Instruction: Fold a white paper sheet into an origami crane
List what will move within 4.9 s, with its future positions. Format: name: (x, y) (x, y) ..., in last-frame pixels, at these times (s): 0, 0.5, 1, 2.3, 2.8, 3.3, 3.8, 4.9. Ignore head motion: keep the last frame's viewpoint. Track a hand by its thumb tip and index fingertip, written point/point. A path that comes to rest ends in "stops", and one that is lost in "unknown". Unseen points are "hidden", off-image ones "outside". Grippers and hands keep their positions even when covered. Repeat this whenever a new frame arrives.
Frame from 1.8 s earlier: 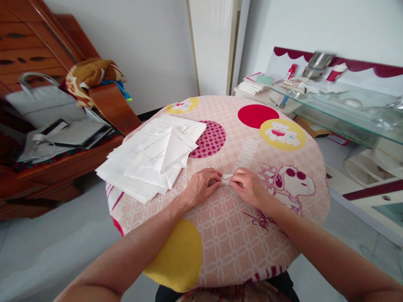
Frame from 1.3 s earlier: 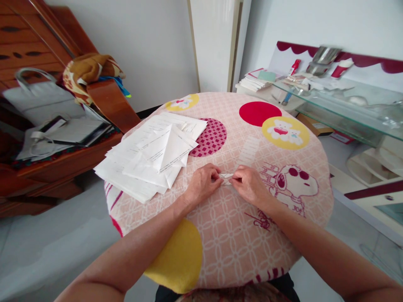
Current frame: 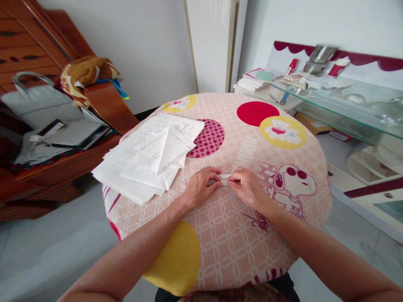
white folded origami paper: (224, 180) (224, 180) (224, 179) (221, 179) (221, 178) (220, 180) (226, 180) (220, 171)
left hand: (220, 183)/(221, 186) (217, 181)/(216, 185) (217, 181)/(216, 183) (217, 182)/(220, 175) (217, 183)/(220, 174) (210, 179)/(222, 172) (222, 176)/(224, 176) (223, 169)/(217, 177)
right hand: (230, 182)/(230, 188) (233, 181)/(233, 187) (233, 180)/(233, 186) (231, 179)/(229, 182) (227, 181)/(227, 184) (229, 182)/(228, 184) (232, 181)/(231, 177) (222, 174)/(225, 178)

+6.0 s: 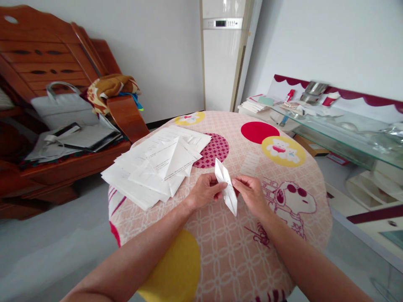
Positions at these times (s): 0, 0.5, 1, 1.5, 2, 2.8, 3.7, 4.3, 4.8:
left hand: (231, 184)/(225, 189) (231, 184)/(222, 179) (231, 184)/(219, 181) (230, 182)/(222, 185) (230, 180)/(228, 184) (228, 179)/(223, 181) (226, 177)/(221, 182) (224, 183)/(221, 173) (223, 188)/(227, 188)
right hand: (231, 181)/(231, 190) (228, 185)/(228, 189) (228, 185)/(226, 187) (229, 185)/(230, 189) (228, 184)/(231, 187) (228, 184)/(230, 185) (224, 186)/(226, 193) (228, 196)/(233, 203) (231, 194)/(231, 199)

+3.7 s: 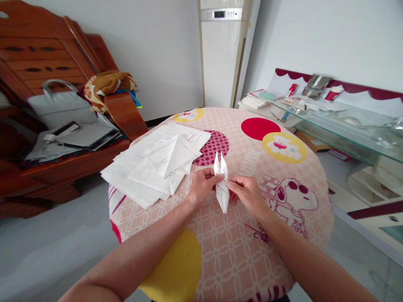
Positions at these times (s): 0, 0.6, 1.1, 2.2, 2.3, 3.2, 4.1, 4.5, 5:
left hand: (226, 175)/(221, 179) (224, 181)/(221, 170) (223, 185)/(227, 186) (222, 186)/(226, 183) (222, 185)/(226, 183) (222, 188)/(227, 184) (222, 188)/(227, 186) (221, 189)/(226, 184) (224, 194)/(228, 185)
right hand: (224, 184)/(226, 190) (229, 193)/(234, 201) (231, 191)/(231, 196) (227, 192)/(229, 196) (228, 192)/(229, 197) (229, 189)/(230, 194) (228, 196)/(231, 200) (227, 197)/(230, 200) (228, 199)/(228, 202)

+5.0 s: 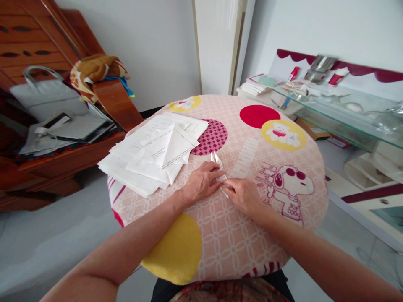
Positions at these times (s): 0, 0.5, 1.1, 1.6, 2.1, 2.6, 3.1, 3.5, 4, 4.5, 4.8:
white folded origami paper: (221, 174) (218, 167) (219, 169) (222, 176) stops
left hand: (222, 182)/(226, 174) (222, 182)/(225, 176) (220, 182)/(224, 171) (219, 183)/(225, 175) (221, 189)/(224, 180) (222, 186)/(224, 183) (216, 181)/(220, 181) (215, 178)/(217, 181) (215, 175)/(217, 179) (216, 174)/(218, 176) (216, 170)/(215, 175)

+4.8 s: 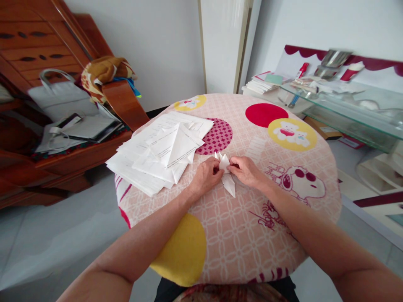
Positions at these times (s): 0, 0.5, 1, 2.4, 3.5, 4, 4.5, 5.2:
left hand: (221, 170)/(220, 175) (219, 173)/(222, 176) (221, 177)/(224, 179) (220, 172)/(219, 174) (219, 169)/(216, 175) (217, 169)/(215, 174) (217, 170)/(216, 175) (218, 171)/(216, 161)
right hand: (229, 168)/(235, 171) (229, 169)/(237, 172) (230, 176)/(228, 181) (228, 170)/(234, 174) (227, 170)/(230, 173) (227, 168)/(229, 173) (227, 168)/(227, 169) (226, 169)/(224, 170)

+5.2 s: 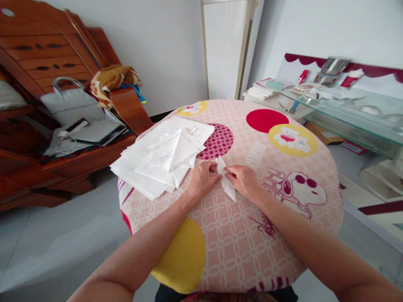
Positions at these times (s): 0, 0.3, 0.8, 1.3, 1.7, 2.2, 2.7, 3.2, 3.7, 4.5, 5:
white folded origami paper: (225, 178) (225, 177) (225, 178) (226, 178) (225, 177) (225, 178) (225, 177) (225, 178) (225, 178) (224, 164) (227, 174)
left hand: (219, 176)/(217, 166) (219, 176)/(218, 167) (219, 170)/(218, 172) (217, 170)/(216, 175) (217, 170)/(218, 165) (217, 179)/(224, 180) (215, 183)/(225, 179) (216, 182)/(227, 172) (219, 182)/(228, 174) (222, 169)/(220, 174) (231, 172)/(228, 176)
right hand: (227, 174)/(225, 175) (227, 174)/(229, 177) (227, 174)/(228, 176) (228, 174)/(225, 173) (228, 175)/(227, 179) (232, 180)/(227, 182) (234, 179)/(226, 179) (232, 179)/(228, 179) (235, 176)/(225, 176) (232, 173)/(227, 171) (230, 174)/(234, 179)

